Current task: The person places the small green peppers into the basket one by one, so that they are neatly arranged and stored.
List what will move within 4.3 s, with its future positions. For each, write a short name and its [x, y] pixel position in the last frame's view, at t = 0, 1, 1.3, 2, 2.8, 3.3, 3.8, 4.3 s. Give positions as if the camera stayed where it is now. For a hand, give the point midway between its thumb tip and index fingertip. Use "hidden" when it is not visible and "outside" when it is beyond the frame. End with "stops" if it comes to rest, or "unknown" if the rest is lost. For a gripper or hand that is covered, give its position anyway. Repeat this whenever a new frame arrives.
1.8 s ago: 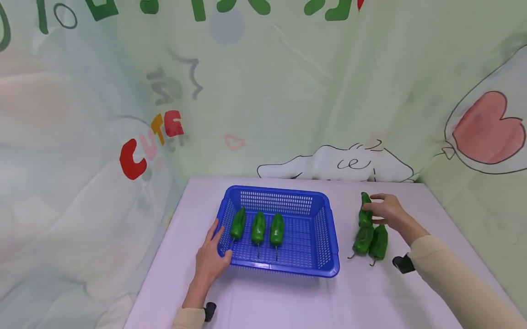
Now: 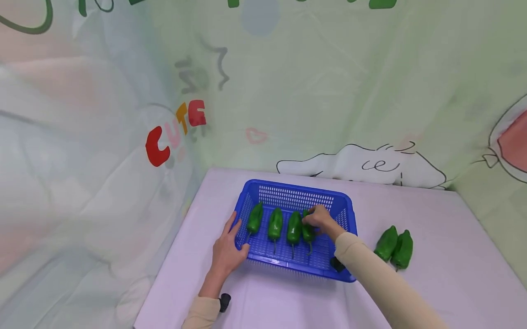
small green pepper: [403, 249] [403, 249] [403, 249] [403, 249] [403, 249] [406, 251] [409, 248] [397, 230]
right hand: [319, 218] [316, 217] [318, 209] [360, 189] [423, 231] [414, 241] [417, 237] [407, 220]

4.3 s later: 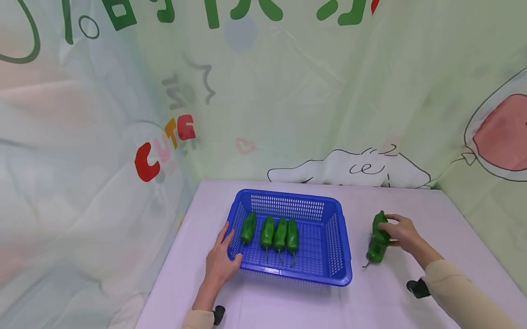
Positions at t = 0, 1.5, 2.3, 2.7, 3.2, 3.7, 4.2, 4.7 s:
small green pepper: [381, 228] [308, 215] [304, 229] [300, 235] [301, 237] [295, 234] stops
right hand: [395, 219] [322, 208] [317, 221] [312, 226] [314, 228] [310, 228] [317, 213] [341, 186]

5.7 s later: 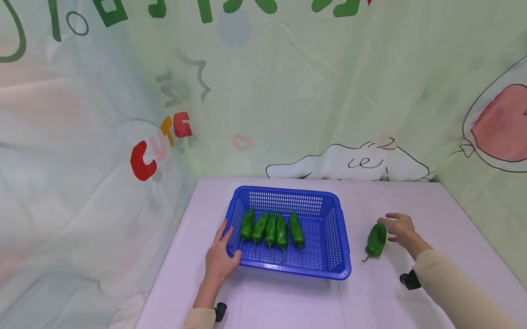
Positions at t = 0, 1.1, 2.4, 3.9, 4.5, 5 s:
small green pepper: [376, 239] [373, 237] [361, 214] [317, 210] [308, 218] [307, 224]
right hand: [394, 218] [386, 224] [373, 201] [327, 197] [320, 205] [318, 211]

